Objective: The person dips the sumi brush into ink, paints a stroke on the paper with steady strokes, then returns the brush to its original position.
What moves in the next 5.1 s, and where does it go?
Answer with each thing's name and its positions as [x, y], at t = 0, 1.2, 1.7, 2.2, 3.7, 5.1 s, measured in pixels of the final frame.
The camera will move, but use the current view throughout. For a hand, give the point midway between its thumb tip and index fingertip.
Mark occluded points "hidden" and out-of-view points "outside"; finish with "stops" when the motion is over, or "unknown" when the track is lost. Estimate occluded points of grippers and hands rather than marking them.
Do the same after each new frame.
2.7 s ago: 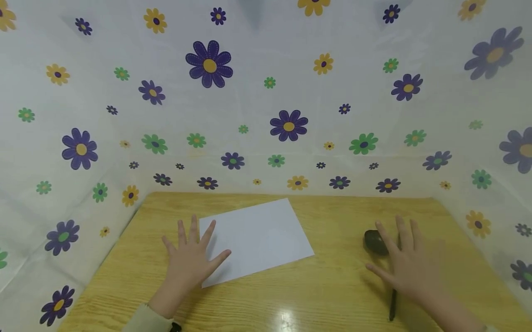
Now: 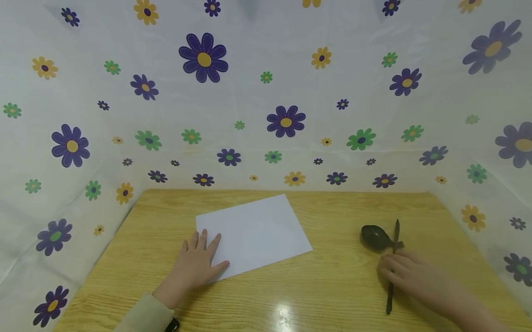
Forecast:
white sheet of paper: [249, 236] [256, 238] [264, 238] [275, 241] [291, 246] [293, 247]
dark sumi brush: [393, 266] [392, 259] [395, 252] [400, 246] [443, 218] [443, 228]
left hand: [227, 246] [230, 246] [236, 246] [245, 247] [261, 250] unknown
right hand: [387, 268] [391, 267] [393, 259] [401, 251] [432, 214] [429, 224]

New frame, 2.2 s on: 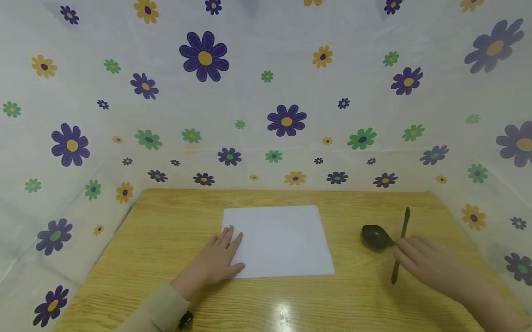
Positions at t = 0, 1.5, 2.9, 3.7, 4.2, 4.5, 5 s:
white sheet of paper: [275, 241] [291, 245] stops
dark sumi brush: [402, 245] [445, 217] [444, 228] [454, 232] [450, 232] [459, 234] [456, 234]
left hand: [245, 247] [262, 249] unknown
right hand: [402, 250] [433, 213] [430, 223] [449, 226] [444, 225] [454, 226] [451, 226]

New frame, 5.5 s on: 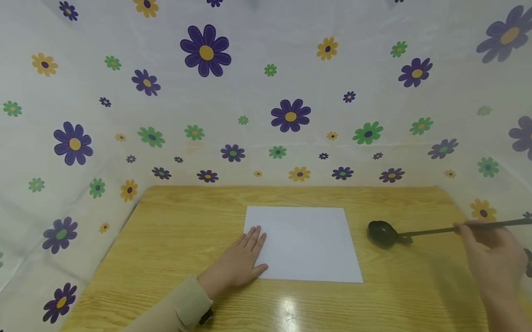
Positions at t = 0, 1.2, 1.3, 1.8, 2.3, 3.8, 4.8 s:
dark sumi brush: [461, 229] [470, 211] [465, 209] [446, 201] [419, 200] [352, 208] [324, 212]
right hand: [455, 222] [468, 203] [465, 201] [438, 195] [412, 194] [352, 203] [325, 206]

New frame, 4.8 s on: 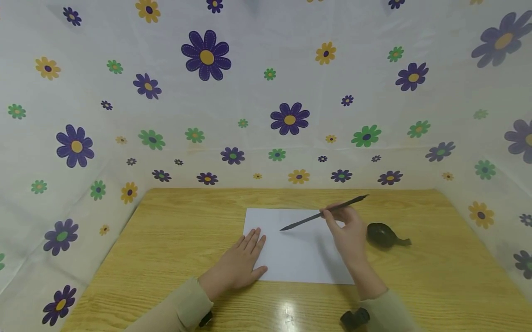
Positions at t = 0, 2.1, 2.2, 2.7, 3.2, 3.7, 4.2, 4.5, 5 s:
dark sumi brush: [323, 214] [314, 219] [314, 219] [316, 218] [321, 218] [332, 217] [347, 218] [354, 220] [361, 223]
right hand: [324, 208] [316, 214] [316, 214] [317, 213] [323, 213] [333, 212] [347, 214] [354, 215] [359, 218]

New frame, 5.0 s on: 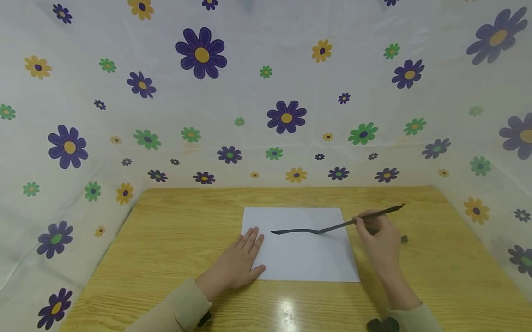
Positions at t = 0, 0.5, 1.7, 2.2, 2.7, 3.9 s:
dark sumi brush: [358, 220] [360, 221] [370, 213] [389, 211] [412, 212] [446, 219]
right hand: [356, 216] [358, 217] [370, 210] [385, 207] [403, 207] [436, 210]

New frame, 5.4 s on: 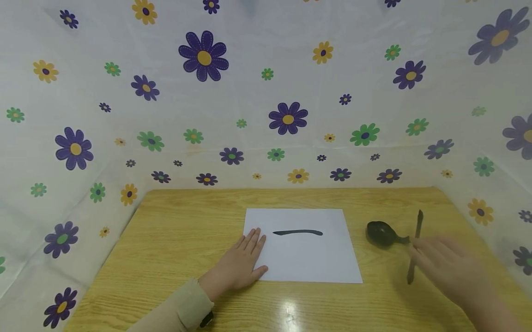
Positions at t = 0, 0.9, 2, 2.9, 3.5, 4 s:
dark sumi brush: [416, 246] [404, 258] [398, 261] stops
right hand: [417, 247] [404, 265] [395, 266] stops

